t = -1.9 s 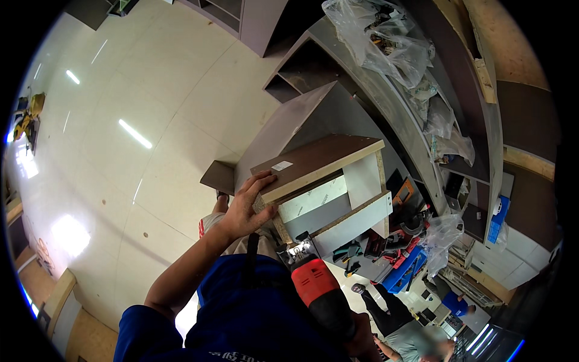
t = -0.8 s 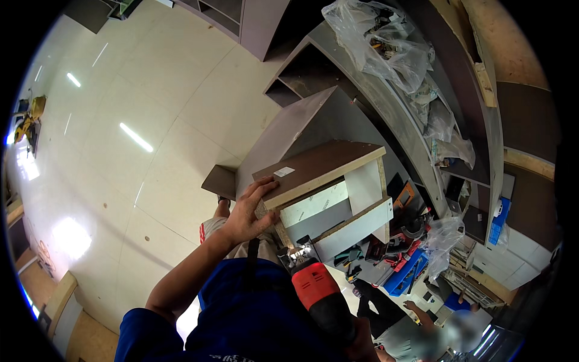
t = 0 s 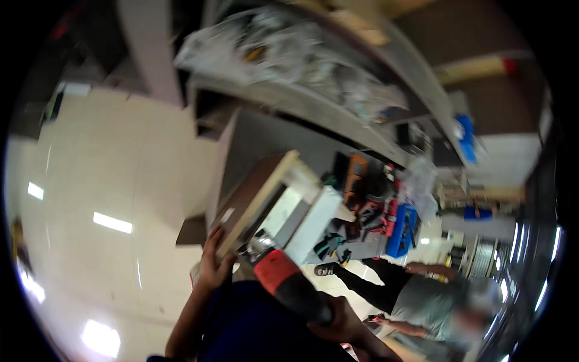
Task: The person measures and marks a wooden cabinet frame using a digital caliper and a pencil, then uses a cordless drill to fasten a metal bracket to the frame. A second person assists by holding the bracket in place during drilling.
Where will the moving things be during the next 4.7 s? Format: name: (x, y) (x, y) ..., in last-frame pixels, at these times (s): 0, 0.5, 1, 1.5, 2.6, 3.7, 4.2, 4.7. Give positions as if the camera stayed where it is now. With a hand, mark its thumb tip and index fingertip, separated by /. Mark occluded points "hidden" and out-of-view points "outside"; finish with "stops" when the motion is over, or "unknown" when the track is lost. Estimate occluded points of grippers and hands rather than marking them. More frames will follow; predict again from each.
red and black cordless jigsaw: (280, 273) (366, 267) (359, 267) (347, 274) (333, 274) (308, 277) (313, 275) (303, 276)
left hand: (231, 256)/(220, 229) (211, 239)/(207, 215) (261, 229)/(261, 210) (291, 245)/(282, 211) (279, 251)/(261, 223) (195, 273)/(196, 269) (190, 292)/(188, 287) (191, 290)/(190, 285)
right hand: (309, 324)/(307, 303) (357, 317)/(360, 305) (348, 296)/(352, 281) (343, 302)/(342, 292) (328, 301)/(331, 283) (314, 303)/(314, 288) (315, 299)/(316, 286) (306, 299)/(311, 280)

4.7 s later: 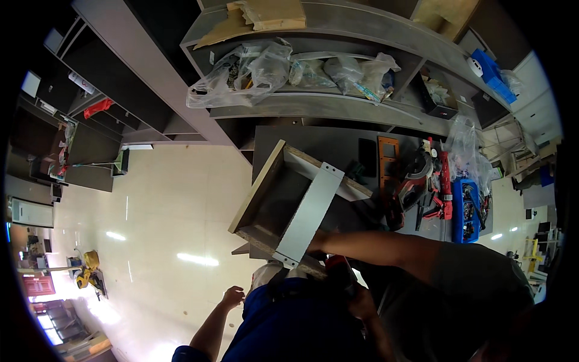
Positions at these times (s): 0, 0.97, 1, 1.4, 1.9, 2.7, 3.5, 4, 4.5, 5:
left hand: (244, 294)/(244, 291) (230, 288)/(230, 284) (229, 289)/(229, 285) (235, 283)/(235, 280) (232, 283)/(232, 280) (233, 277)/(233, 277) (231, 276)/(232, 275) (233, 271)/(233, 268) (230, 276)/(228, 270) (154, 251)/(155, 228)
right hand: (340, 296)/(348, 276) (336, 300)/(344, 279) (335, 299)/(343, 279) (337, 298)/(343, 284) (336, 298)/(341, 285) (333, 295)/(340, 281) stops

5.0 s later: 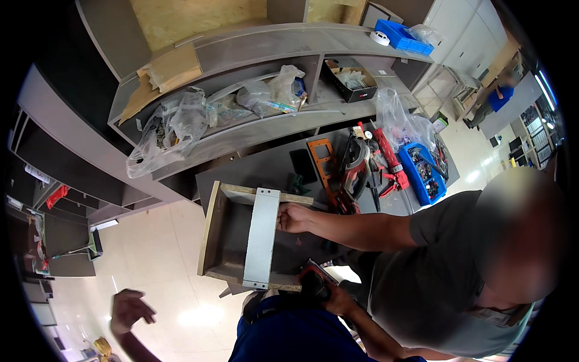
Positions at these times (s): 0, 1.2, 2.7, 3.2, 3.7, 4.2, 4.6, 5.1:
left hand: (142, 313)/(136, 294) outside (263, 213)/(264, 204) (262, 211)/(264, 202) (206, 230)/(195, 215) (212, 238)/(208, 232) (207, 234)/(205, 228) (206, 233)/(203, 227)

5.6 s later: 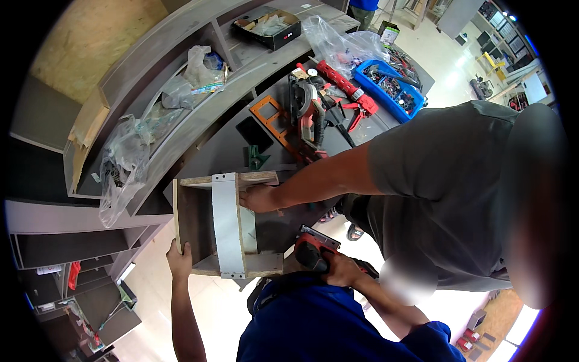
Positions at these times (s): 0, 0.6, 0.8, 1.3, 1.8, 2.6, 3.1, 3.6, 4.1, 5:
red and black cordless jigsaw: (311, 252) (312, 250) (309, 251) (312, 250) (311, 250) (315, 251) (318, 249) (316, 253) (317, 249) (306, 232)
left hand: (187, 243)/(183, 239) (187, 243)/(184, 239) (184, 246)/(181, 242) (187, 244)/(184, 240) (187, 244)/(184, 241) (188, 246)/(182, 241) (191, 245)/(186, 245) (187, 244)/(176, 235) (248, 258)/(216, 236) (201, 269)/(179, 258)
right hand: (322, 276)/(322, 259) (322, 275)/(322, 258) (321, 275)/(320, 258) (323, 275)/(323, 258) (322, 275)/(321, 257) (329, 271)/(322, 251) (335, 269)/(327, 250) (332, 278)/(325, 257) (329, 273)/(324, 252) (327, 265)/(325, 249)

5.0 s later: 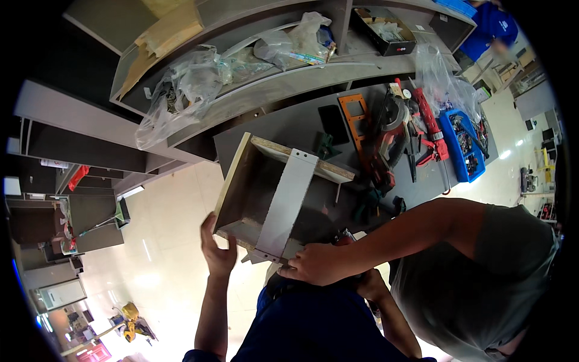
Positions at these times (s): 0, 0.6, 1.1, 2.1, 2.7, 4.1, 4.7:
red and black cordless jigsaw: (345, 241) (343, 257) (344, 263) (343, 256) (343, 257) (357, 256) (354, 277)
wooden drawer frame with white crosspiece: (279, 202) (282, 201) (283, 199) (280, 198) (278, 200) (290, 169) (305, 144)
left hand: (231, 233)/(213, 214) (227, 222)/(220, 213) (221, 216)/(212, 206) (224, 221)/(214, 211) (225, 219)/(222, 211) (218, 197)/(209, 190) (217, 143)/(217, 138)
right hand: (350, 280)/(354, 264) (345, 281)/(352, 266) (341, 287)/(349, 272) (343, 281)/(346, 260) (342, 279)/(347, 263) (332, 270)/(342, 261) (331, 285)/(341, 278)

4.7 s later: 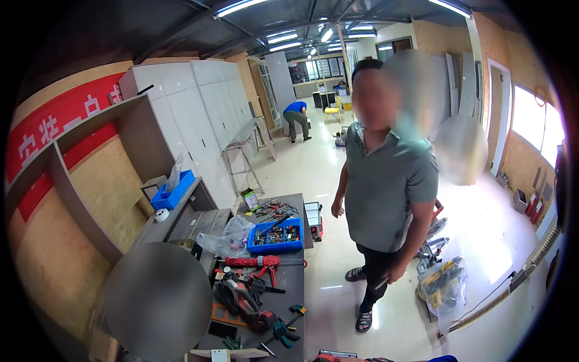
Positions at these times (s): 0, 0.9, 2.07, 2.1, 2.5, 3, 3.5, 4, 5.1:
red and black cordless jigsaw: (333, 357) outside outside outside outside outside outside outside outside
wooden drawer frame with white crosspiece: (220, 357) outside stops
right hand: outside outside outside outside outside outside outside outside outside/(305, 358)

